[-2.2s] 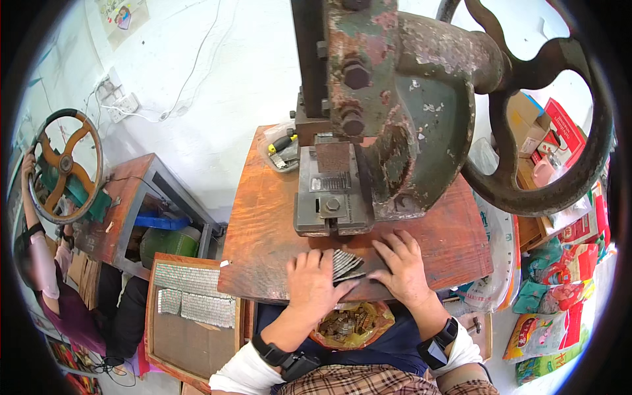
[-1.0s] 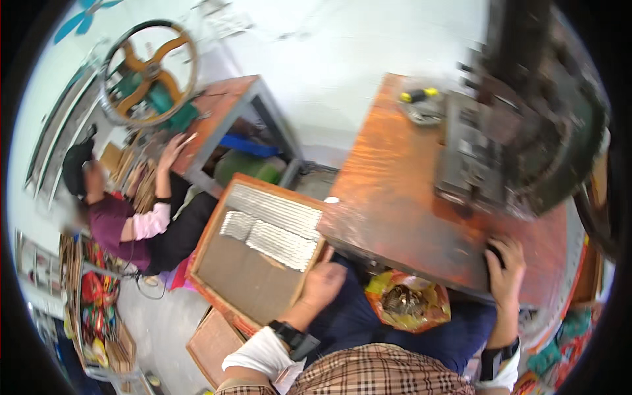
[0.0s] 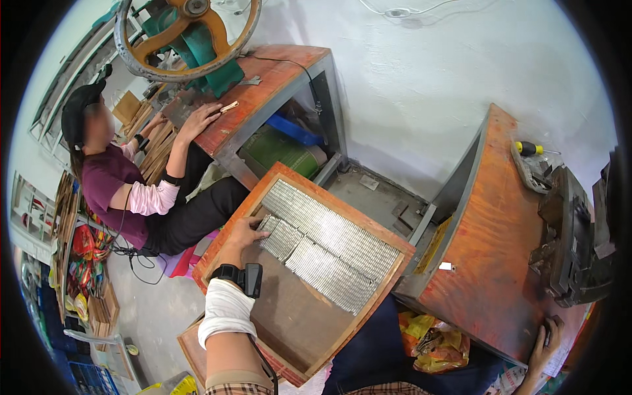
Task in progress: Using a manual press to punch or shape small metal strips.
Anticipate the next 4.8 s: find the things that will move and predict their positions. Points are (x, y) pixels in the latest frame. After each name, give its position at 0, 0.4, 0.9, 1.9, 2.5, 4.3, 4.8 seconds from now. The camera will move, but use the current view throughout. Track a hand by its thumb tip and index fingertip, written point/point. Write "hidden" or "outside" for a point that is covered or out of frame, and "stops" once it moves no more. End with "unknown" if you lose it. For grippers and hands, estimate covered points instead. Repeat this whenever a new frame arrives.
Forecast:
bundle of silver metal strips: (268, 227) (264, 224) (261, 221) hidden (580, 255) (575, 246) (581, 257)
left hand: (268, 235)/(262, 220) (263, 235)/(258, 220) (259, 226)/(253, 220) (571, 239)/(566, 222) (551, 223)/(560, 199) (563, 225)/(567, 205) (557, 238)/(564, 211)
right hand: (544, 330)/(548, 322) (545, 330)/(548, 323) (538, 334)/(545, 326) (526, 331)/(537, 322) (568, 272)/(589, 253) unknown

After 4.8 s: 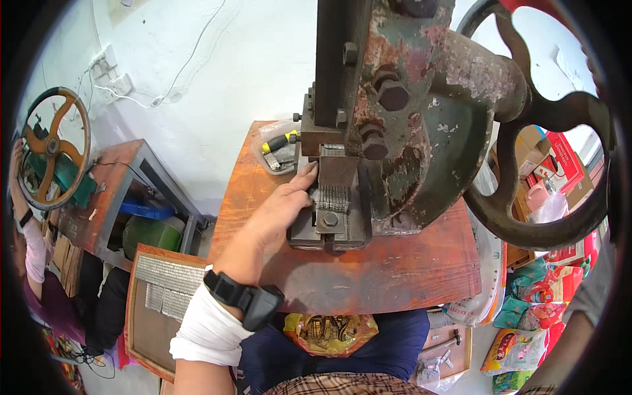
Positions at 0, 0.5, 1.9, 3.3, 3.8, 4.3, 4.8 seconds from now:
bundle of silver metal strips: (333, 198) (290, 185) (315, 270) hidden hidden hidden hidden
bundle of silver metal strips: (154, 297) (154, 297) (154, 297) (154, 297) (145, 302) (139, 298) (132, 292)
left hand: (294, 201)/(304, 174) (309, 204)/(287, 178) (319, 280)/(299, 265) (149, 307)/(140, 305) (157, 310)/(149, 303) (155, 311)/(147, 300) (148, 300)/(142, 295)

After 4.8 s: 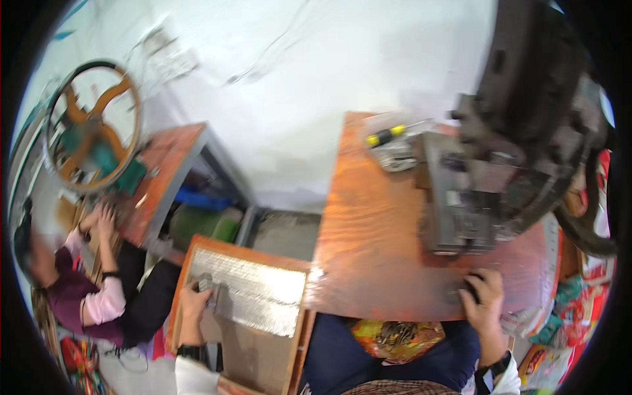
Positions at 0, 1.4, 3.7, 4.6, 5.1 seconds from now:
bundle of silver metal strips: (203, 285) (472, 202) (477, 201) (414, 259) (454, 290)
dark press handwheel with red grip: (590, 188) (590, 188) hidden (604, 133) (604, 133)
left hand: (212, 290)/(205, 283) (429, 190)/(432, 166) (465, 207)/(454, 181) (380, 267)/(357, 247) (431, 300)/(425, 269)
right hand: (463, 294)/(471, 280) (455, 214)/(478, 181) unknown

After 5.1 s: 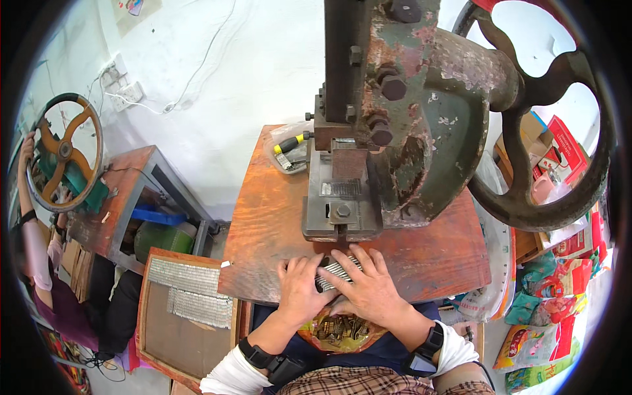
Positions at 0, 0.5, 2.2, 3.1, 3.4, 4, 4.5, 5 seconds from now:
bundle of silver metal strips: (336, 274) (354, 270) hidden hidden hidden hidden hidden hidden
narrow bunch of silver metal strips: hidden hidden (179, 300) (180, 296) (180, 296) (160, 290) (160, 283) (162, 293)
left hand: (337, 288)/(324, 258) (352, 286)/(339, 258) (176, 300)/(167, 301) (183, 305)/(178, 301) (182, 306)/(176, 301) (165, 290)/(161, 287) (163, 284)/(159, 281) (162, 299)/(158, 294)
right hand: (334, 310)/(329, 271) (364, 285)/(368, 253) (396, 269)/(394, 261) (407, 264)/(405, 258) unknown

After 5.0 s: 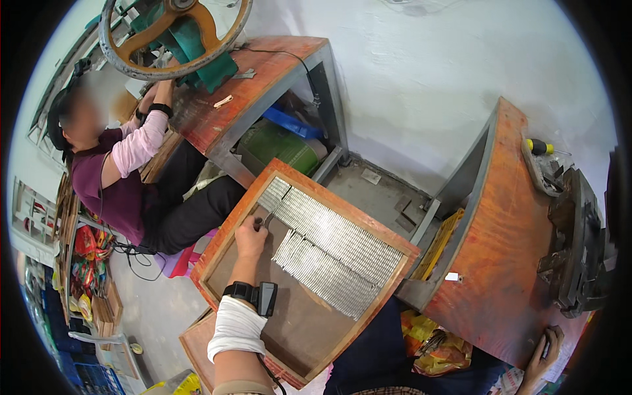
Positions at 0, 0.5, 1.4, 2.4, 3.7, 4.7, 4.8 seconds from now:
narrow bunch of silver metal strips: (265, 221) (268, 219) (517, 252) stops
left hand: (261, 227)/(258, 219) (267, 224)/(263, 218) (501, 245)/(496, 226) (287, 243)/(282, 232) (290, 251)/(284, 230) (277, 246)/(281, 237) (278, 246)/(282, 237)

